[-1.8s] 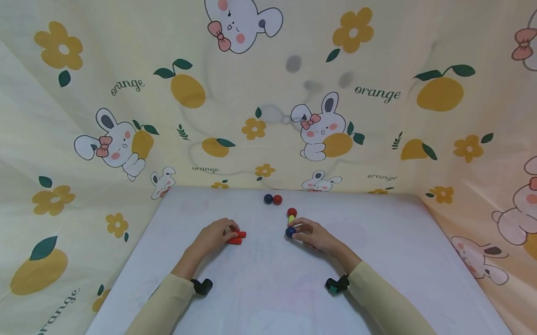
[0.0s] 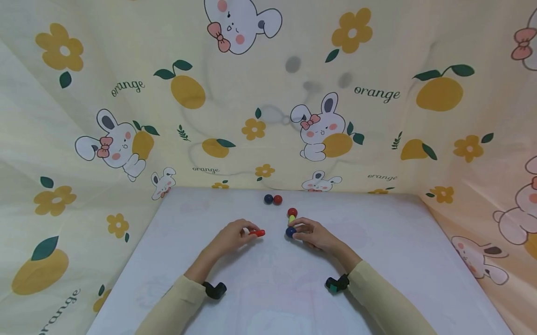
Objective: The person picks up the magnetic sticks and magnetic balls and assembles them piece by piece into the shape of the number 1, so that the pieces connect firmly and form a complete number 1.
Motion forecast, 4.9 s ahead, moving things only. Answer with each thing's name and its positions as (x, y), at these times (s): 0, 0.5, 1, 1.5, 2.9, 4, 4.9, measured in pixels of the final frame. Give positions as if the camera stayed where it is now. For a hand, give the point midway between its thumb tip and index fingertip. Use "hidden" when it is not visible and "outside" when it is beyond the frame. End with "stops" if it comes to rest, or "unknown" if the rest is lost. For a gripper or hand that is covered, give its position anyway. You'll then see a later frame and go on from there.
red magnetic stick: (258, 233) (266, 238) (274, 243) (282, 248) (290, 247) stops
left hand: (263, 234) (271, 240) (279, 246) (287, 248) (295, 247) (295, 245) (289, 237)

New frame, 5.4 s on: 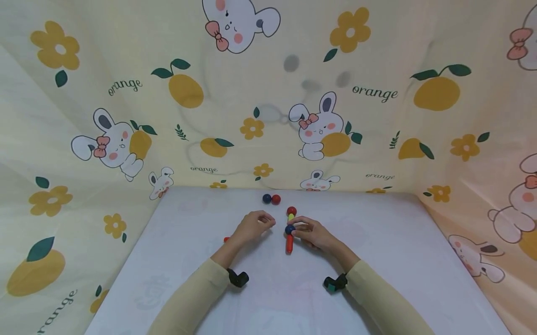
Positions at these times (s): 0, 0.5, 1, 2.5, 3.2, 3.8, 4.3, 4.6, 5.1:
blue magnetic ball: (267, 198) (267, 198) (267, 198) (266, 199) (264, 199) (263, 200) (268, 204) (271, 209) (274, 220)
left hand: (280, 222) (273, 210) (269, 202) (273, 199) (269, 200) (268, 200) (273, 203) (277, 209) (280, 219)

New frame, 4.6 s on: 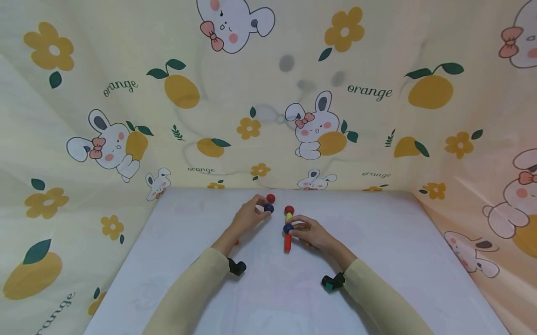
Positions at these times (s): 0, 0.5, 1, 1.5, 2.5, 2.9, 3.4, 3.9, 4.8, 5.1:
blue magnetic ball: (268, 208) (271, 220) (270, 225) (270, 232) (274, 246) (276, 251) (281, 255) (284, 256) stops
left hand: (274, 208) (277, 218) (276, 225) (277, 233) (280, 246) (282, 252) (286, 256) (288, 257) stops

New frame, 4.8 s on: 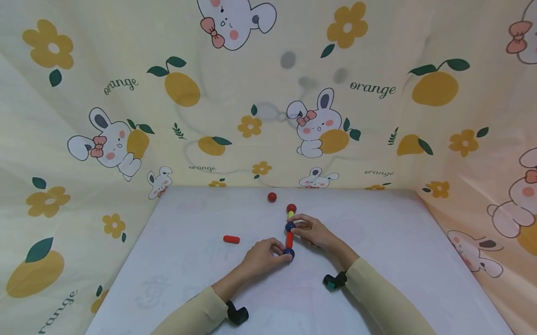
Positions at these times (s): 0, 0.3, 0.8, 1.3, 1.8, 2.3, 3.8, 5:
left hand: (292, 255) (293, 254) (293, 254) (293, 254) (292, 254) (283, 251) (241, 238) (239, 241)

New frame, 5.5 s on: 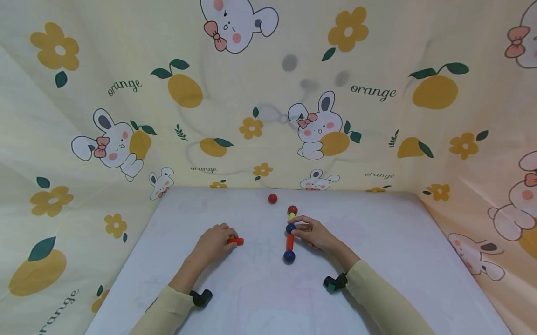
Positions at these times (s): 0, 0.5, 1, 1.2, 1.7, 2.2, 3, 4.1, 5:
red magnetic stick: (236, 241) (241, 243) (247, 244) (251, 246) (261, 254) (273, 264) (282, 270) (286, 272) (286, 271)
left hand: (241, 242) (248, 246) (254, 247) (258, 248) (269, 257) (279, 265) (289, 271) stops

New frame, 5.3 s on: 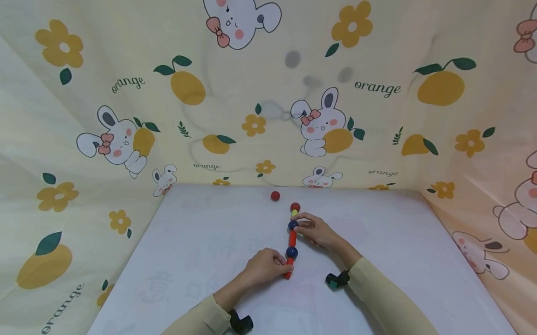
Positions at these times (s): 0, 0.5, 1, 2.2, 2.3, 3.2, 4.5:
left hand: (294, 268) (294, 267) (295, 267) (293, 265) (293, 263) (282, 233) (279, 205)

